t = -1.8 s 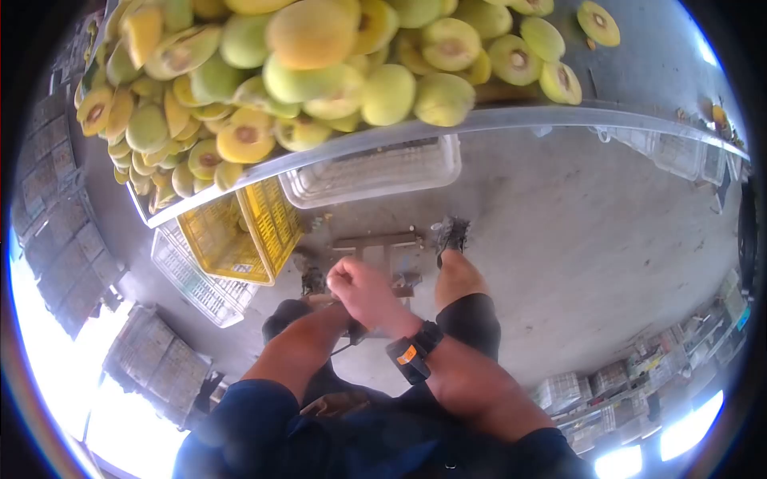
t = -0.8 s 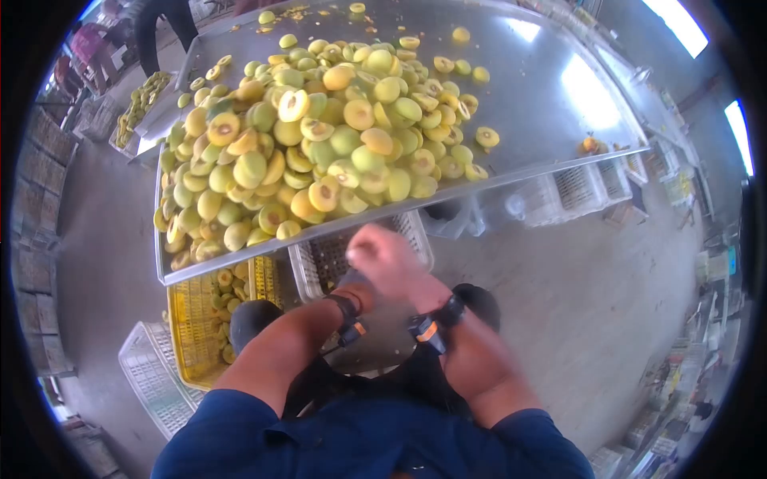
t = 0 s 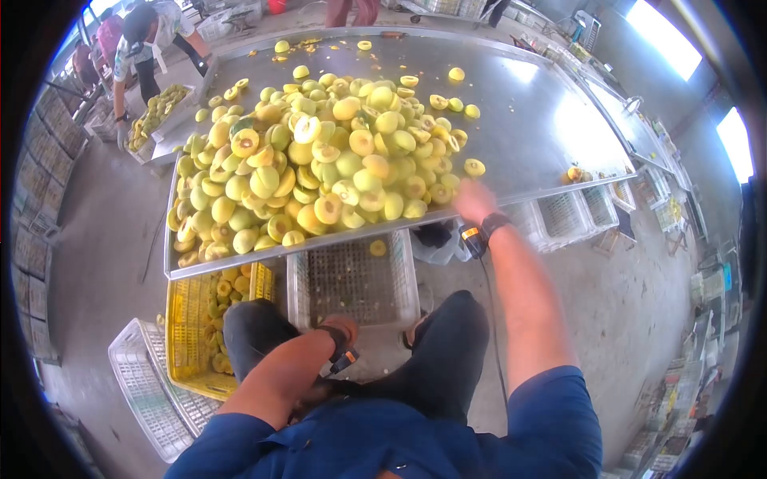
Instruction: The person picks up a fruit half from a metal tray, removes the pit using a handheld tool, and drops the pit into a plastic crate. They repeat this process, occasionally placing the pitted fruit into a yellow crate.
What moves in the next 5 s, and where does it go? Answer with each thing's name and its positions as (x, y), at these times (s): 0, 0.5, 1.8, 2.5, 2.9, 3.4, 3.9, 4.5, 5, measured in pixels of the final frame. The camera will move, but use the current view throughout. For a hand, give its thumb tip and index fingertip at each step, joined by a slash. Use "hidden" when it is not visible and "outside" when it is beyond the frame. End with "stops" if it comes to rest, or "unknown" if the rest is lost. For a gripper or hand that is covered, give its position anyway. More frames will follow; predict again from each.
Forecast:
wooden-handled pitting tool: hidden hidden (412, 255) (335, 266) (332, 277) (326, 280) (333, 289) (350, 305) (484, 218)
yellow peach half: hidden (354, 265) (308, 267) (309, 255) (320, 259) (317, 263) (328, 264) hidden hidden
left hand: (342, 344)/(343, 341) (365, 264)/(365, 243) (307, 263)/(312, 248) (318, 264)/(314, 235) (310, 258)/(313, 236) (310, 256)/(311, 243) (327, 252)/(330, 244) (194, 279)/(191, 270) (361, 272)/(363, 263)
right hand: (458, 195)/(464, 192) (398, 224)/(405, 220) (414, 258)/(408, 256) (337, 280)/(337, 258) (332, 290)/(333, 271) (324, 291)/(323, 295) (333, 296)/(327, 302) (355, 317)/(363, 310) (486, 219)/(472, 217)

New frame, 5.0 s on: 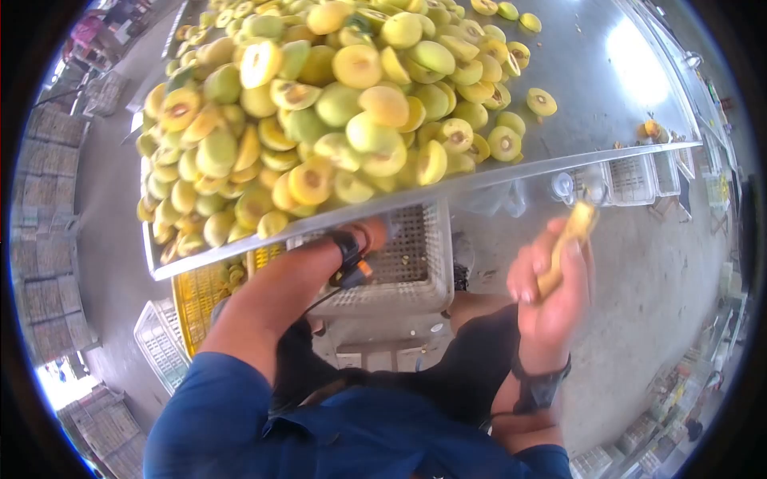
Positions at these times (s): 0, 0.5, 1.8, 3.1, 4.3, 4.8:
wooden-handled pitting tool: (573, 235) (560, 195) (323, 387) (270, 343) (336, 306) (336, 311)
yellow peach half: hidden hidden (264, 417) (185, 339) hidden hidden
left hand: (382, 234)/(384, 221) (384, 213)/(383, 205) (293, 372)/(271, 344) (208, 298)/(204, 270) (249, 258)/(236, 216) (240, 248)/(232, 214)
right hand: (577, 241)/(552, 223) (562, 201)/(544, 194) (320, 403)/(328, 388) (274, 369)/(282, 354) (333, 324)/(344, 321) (330, 331)/(343, 328)

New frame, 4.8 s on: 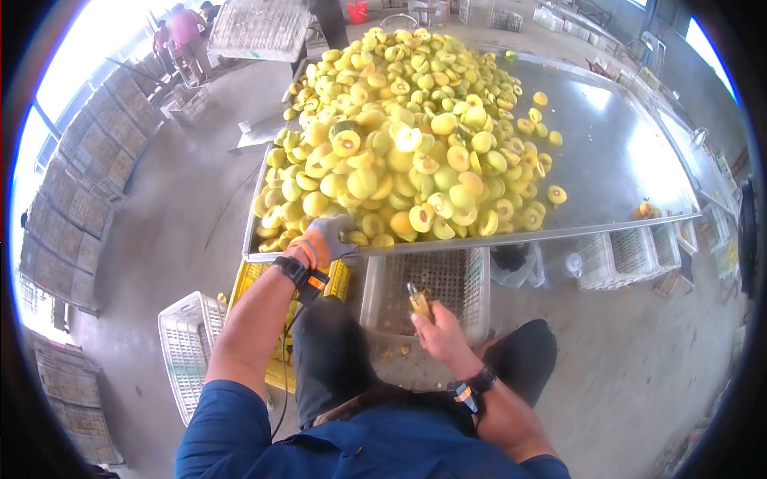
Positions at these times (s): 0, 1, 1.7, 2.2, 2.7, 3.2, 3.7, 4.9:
wooden-handled pitting tool: (419, 303) (408, 313) (398, 328) (402, 328) (428, 280) (450, 261) (448, 274) (423, 287)
yellow peach half: (354, 238) (382, 298) (388, 309) (396, 307) (405, 275) (420, 264) (413, 263) (412, 262)
left hand: (355, 250)/(355, 227) (370, 288)/(379, 275) (381, 297)/(387, 285) (391, 295)/(394, 291) (394, 272)/(400, 252) (419, 267)/(415, 251) (409, 273)/(406, 254) (412, 272)/(402, 255)
right hand: (414, 315)/(419, 320) (392, 328)/(397, 325) (393, 343)/(407, 337) (393, 345)/(403, 336) (416, 294)/(419, 287) (434, 270)/(441, 264) (432, 288)/(436, 283) (418, 301)/(423, 295)

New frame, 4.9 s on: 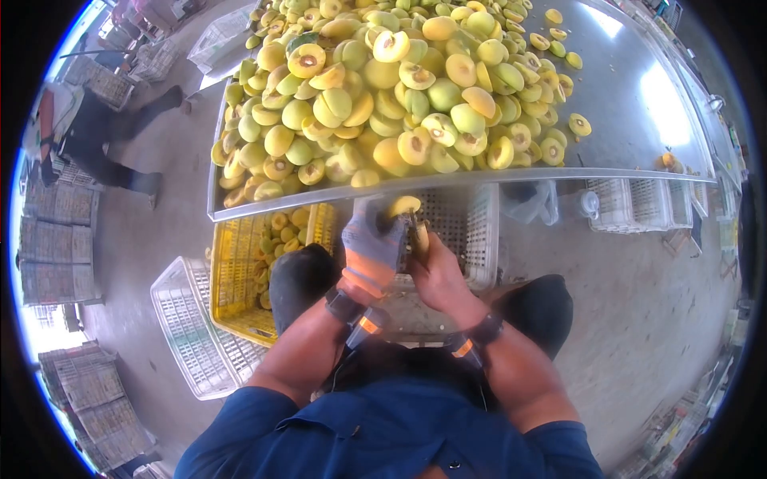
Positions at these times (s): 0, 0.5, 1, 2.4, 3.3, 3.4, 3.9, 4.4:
wooden-handled pitting tool: (419, 237) (417, 242) (415, 239) (423, 249) (431, 238) (434, 236) (434, 228) (429, 229)
yellow-green peach half: hidden hidden hidden hidden (361, 178) (377, 192) (410, 205) (412, 204)
left hand: (404, 220)/(391, 199) (400, 223)/(390, 203) (390, 215)/(388, 201) (295, 180)/(284, 170) (356, 181)/(352, 160) (374, 195)/(371, 173) (406, 217)/(404, 187) (404, 217)/(403, 183)
right hand: (414, 256)/(420, 246) (412, 261)/(413, 246) (410, 260)/(415, 250) (418, 266)/(424, 254) (427, 252)/(435, 236) (431, 247)/(436, 231) (427, 241)/(435, 231) (422, 243)/(432, 236)

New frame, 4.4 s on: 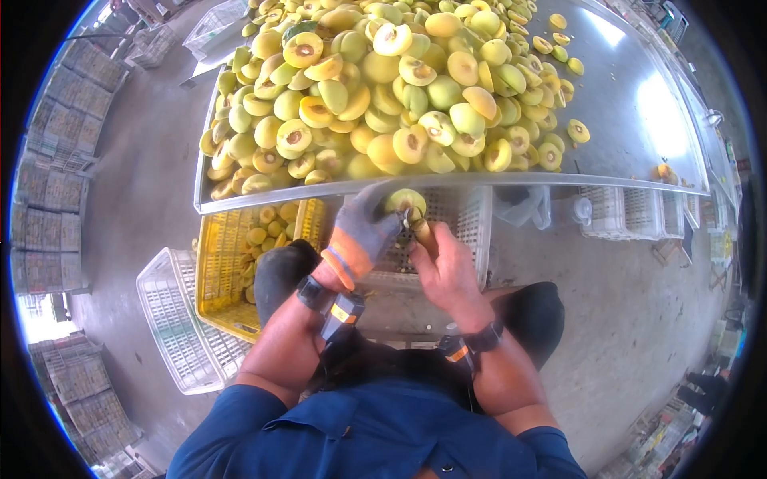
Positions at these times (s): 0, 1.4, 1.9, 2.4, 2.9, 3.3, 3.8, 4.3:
wooden-handled pitting tool: (422, 231) (420, 233) (399, 251) (401, 253) (401, 279) (422, 265) (435, 237) (430, 241)
yellow-green peach half: (405, 204) (407, 214) (389, 226) (392, 228) (406, 245) (232, 178) hidden hidden
yellow peach half: hidden hidden hidden hidden hidden hidden (406, 156) (424, 211)
left hand: (397, 217)/(397, 182) (401, 228)/(402, 192) (379, 215)/(386, 194) (394, 222)/(396, 195) (407, 224)/(415, 218) (254, 181)/(240, 170) (413, 161)/(406, 129) (422, 220)/(415, 198)
right hand: (415, 245)/(425, 238) (417, 250)/(426, 238) (392, 265)/(397, 254) (390, 272)/(391, 264) (389, 296)/(392, 300) (412, 282)/(411, 287) (427, 251)/(427, 245) (419, 254)/(418, 241)

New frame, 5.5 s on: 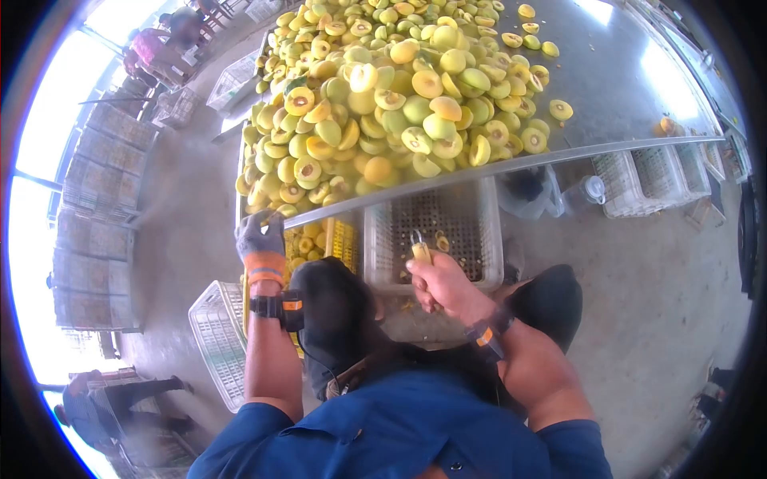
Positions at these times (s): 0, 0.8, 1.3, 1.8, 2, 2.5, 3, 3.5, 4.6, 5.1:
wooden-handled pitting tool: (421, 251) (414, 225) (420, 229) (416, 237) (415, 237) (416, 236) (411, 238) (414, 240) (419, 252) (411, 267)
orange-yellow peach half: (379, 170) (389, 196) (401, 212) (396, 218) (396, 215) (403, 215) (401, 219) (408, 217) (421, 225) (422, 245)
left hand: (279, 212)/(272, 204) (388, 205)/(387, 174) (402, 228)/(399, 188) (397, 224)/(397, 204) (385, 205)/(390, 198) (392, 213)/(393, 202) (400, 213)/(398, 193) (398, 218)/(398, 200) (417, 222)/(419, 203) (424, 223)/(428, 218)
right hand: (411, 263)/(412, 272) (407, 239)/(413, 233) (417, 245)/(426, 235) (412, 254)/(416, 245) (411, 252)/(415, 244) (404, 250)/(402, 248) (408, 252)/(412, 241) (407, 254)/(406, 245) (405, 265)/(405, 258) (400, 281)/(400, 286)

